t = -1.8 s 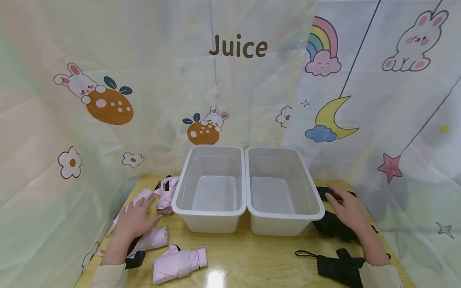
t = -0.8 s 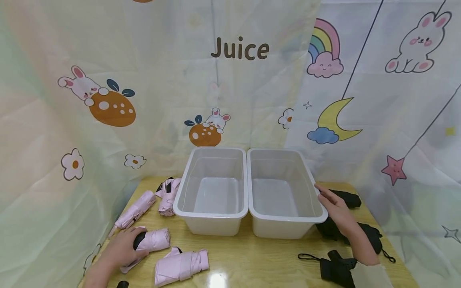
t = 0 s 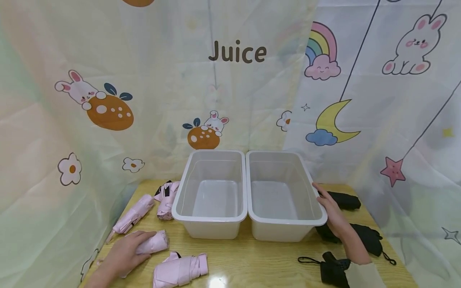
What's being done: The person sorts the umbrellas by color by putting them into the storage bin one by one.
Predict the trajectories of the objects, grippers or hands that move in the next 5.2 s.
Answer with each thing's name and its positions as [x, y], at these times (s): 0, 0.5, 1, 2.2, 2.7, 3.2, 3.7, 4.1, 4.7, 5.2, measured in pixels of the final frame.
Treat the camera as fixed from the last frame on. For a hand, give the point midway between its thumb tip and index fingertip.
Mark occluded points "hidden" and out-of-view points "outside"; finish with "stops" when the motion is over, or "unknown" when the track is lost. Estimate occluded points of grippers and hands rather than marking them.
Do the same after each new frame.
pink folded umbrella with black lining: [147, 245] [137, 215] [152, 176] [217, 163] [222, 171] [220, 177] [223, 181] [223, 183] [218, 185] [218, 185]
left hand: [154, 246] [141, 217] [158, 178] [226, 163] [231, 173] [229, 180] [229, 184] [229, 185] [223, 176] [190, 158]

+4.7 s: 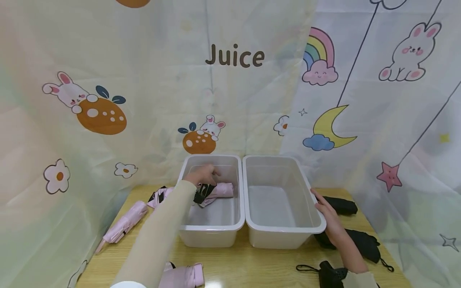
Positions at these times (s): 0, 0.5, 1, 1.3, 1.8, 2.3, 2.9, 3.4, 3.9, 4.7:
slim pink folded umbrella: [125, 222] [125, 222] [125, 222] [125, 222] [125, 221] [128, 220] [128, 211] [136, 185] [163, 168] [208, 179]
left hand: [219, 181] [185, 163] [138, 186] [125, 205] [131, 220] [134, 216] [133, 207] [140, 184] [170, 168] [214, 179]

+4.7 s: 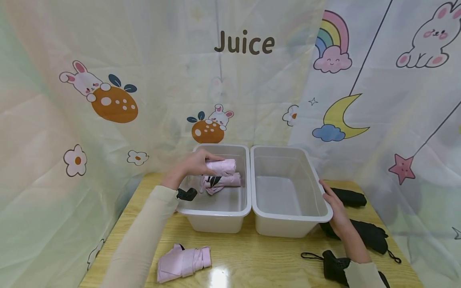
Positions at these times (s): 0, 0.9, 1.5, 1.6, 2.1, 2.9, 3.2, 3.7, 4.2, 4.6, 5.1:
slim pink folded umbrella: [216, 167] [224, 187] [225, 189] [224, 189] [224, 188] [221, 191] stops
left hand: [222, 169] [230, 188] [230, 191] [230, 190] [230, 189] [226, 172] [213, 151] [176, 154] [170, 182] [176, 186] [173, 187]

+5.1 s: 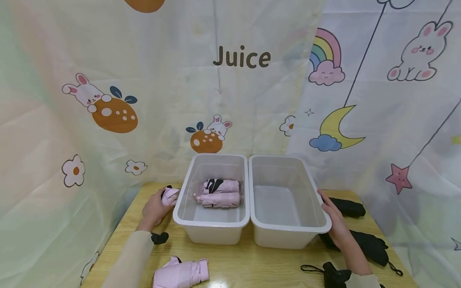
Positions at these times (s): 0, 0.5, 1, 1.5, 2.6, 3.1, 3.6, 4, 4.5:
loosely folded pink and black umbrella: [168, 198] [164, 190] [167, 169] [190, 157] [225, 174] stops
left hand: [171, 196] [164, 189] [167, 167] [191, 156] [227, 174] [227, 175] [229, 177] [229, 177] [224, 176]

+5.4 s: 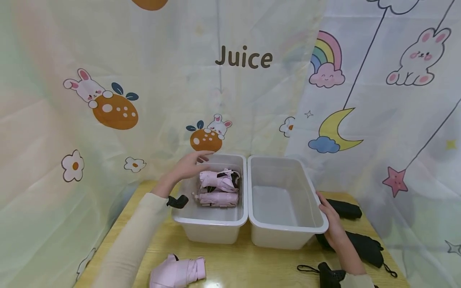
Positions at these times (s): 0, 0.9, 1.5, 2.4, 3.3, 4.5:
flat pink folded umbrella: [178, 272] [178, 272] [180, 271] [176, 260] [204, 179] [217, 169]
left hand: [214, 161] [174, 246] [191, 274] [179, 266] [205, 184] [220, 171]

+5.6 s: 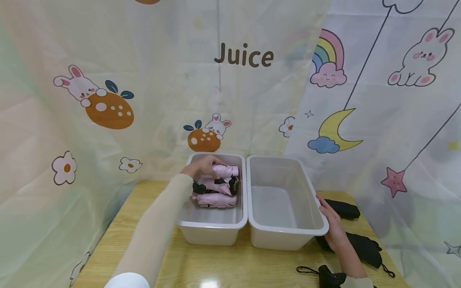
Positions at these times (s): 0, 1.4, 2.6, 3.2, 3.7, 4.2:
black folded umbrella with wrist strap: [331, 282] [331, 282] [331, 282] [331, 282] outside [342, 278]
left hand: [224, 173] [196, 172] [185, 186] stops
right hand: [322, 201] [322, 201] [323, 202] [336, 226] [348, 286] [340, 281]

